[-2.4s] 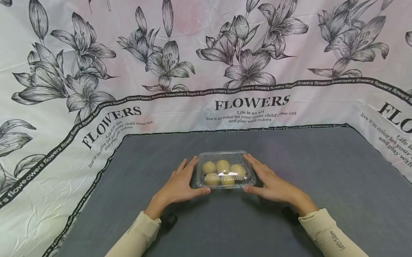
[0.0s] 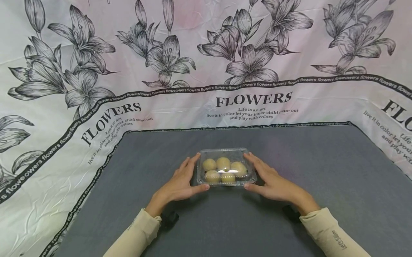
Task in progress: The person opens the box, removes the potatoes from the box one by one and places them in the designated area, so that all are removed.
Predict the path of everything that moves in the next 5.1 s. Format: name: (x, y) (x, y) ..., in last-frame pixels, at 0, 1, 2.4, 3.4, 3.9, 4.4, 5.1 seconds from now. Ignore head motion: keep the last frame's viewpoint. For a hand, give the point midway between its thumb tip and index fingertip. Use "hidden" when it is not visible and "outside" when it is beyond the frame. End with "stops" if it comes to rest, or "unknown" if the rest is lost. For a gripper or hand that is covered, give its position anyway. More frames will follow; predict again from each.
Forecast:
clear plastic clamshell box: (226, 168) (226, 168) (226, 166) (225, 164) (225, 162) (225, 159) (225, 157)
right hand: (247, 169) (246, 166) (249, 162) (249, 153) (250, 149) (251, 145) (251, 142)

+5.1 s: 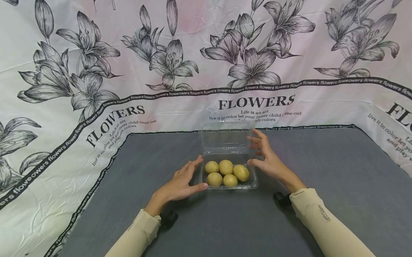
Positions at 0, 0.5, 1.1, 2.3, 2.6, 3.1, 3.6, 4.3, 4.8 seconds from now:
right hand: (253, 144) (252, 141) (250, 141) (258, 145) (257, 148) (254, 157) (252, 161) (251, 166) (249, 168)

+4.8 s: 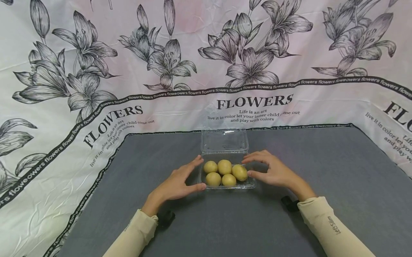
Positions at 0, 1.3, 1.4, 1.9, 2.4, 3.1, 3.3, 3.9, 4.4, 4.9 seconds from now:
small yellow potato: (239, 172) (239, 172) (239, 172) (239, 172) (239, 172) (240, 172) (240, 172) (240, 171) (240, 168) (244, 164)
right hand: (247, 168) (244, 169) (243, 169) (240, 170) (240, 170) (239, 171) (239, 171) (239, 170) (240, 167) (244, 164)

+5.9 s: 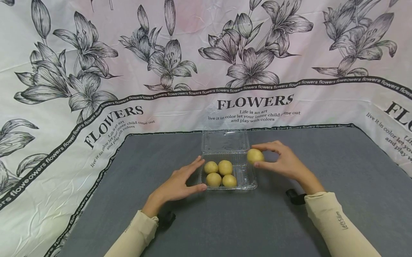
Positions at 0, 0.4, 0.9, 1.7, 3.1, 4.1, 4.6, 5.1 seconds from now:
small yellow potato: (255, 156) (259, 155) (265, 155) (270, 164) stops
right hand: (256, 156) (260, 153) (265, 153) (270, 161) (269, 162) (268, 160) (262, 155) (253, 158)

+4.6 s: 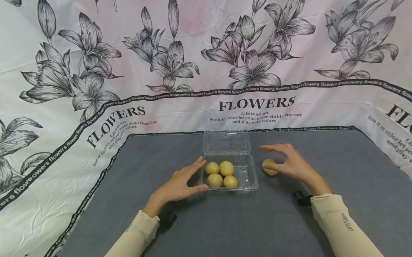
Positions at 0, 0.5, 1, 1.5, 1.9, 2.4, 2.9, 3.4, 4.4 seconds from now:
right hand: (264, 156) (254, 159) (242, 166) (236, 173) (231, 176) stops

